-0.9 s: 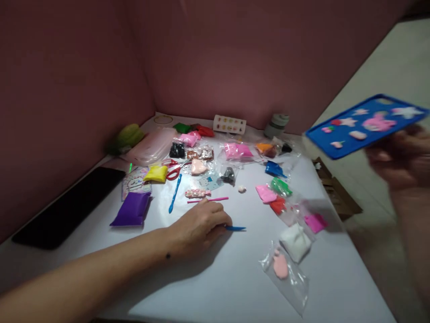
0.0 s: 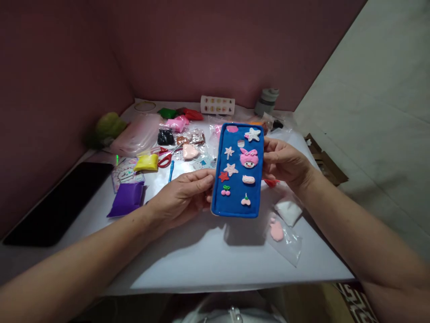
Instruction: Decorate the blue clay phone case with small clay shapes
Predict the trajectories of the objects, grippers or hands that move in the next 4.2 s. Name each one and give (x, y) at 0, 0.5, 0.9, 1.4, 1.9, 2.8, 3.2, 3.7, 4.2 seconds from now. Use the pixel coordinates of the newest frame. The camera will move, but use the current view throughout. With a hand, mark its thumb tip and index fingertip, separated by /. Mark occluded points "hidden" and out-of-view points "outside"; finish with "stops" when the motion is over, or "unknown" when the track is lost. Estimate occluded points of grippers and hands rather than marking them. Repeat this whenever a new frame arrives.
blue decorated clay phone case: (239, 170) (238, 167) (237, 165) (237, 165) (237, 169) (239, 174) (240, 175) (239, 178) (241, 180)
left hand: (219, 177)/(223, 183) (219, 177)/(223, 180) (218, 176)/(224, 178) (218, 177)/(224, 180) (218, 178)/(226, 181) (221, 183)/(227, 183) (220, 184)/(224, 186) (219, 185)/(223, 187) (219, 187)/(221, 192)
right hand: (258, 157)/(247, 147) (257, 153)/(244, 144) (254, 150)/(240, 142) (256, 150)/(242, 143) (260, 139)/(250, 136) (259, 138)/(253, 136) (259, 139)/(255, 137) (263, 135)/(264, 138) (253, 133)/(256, 135)

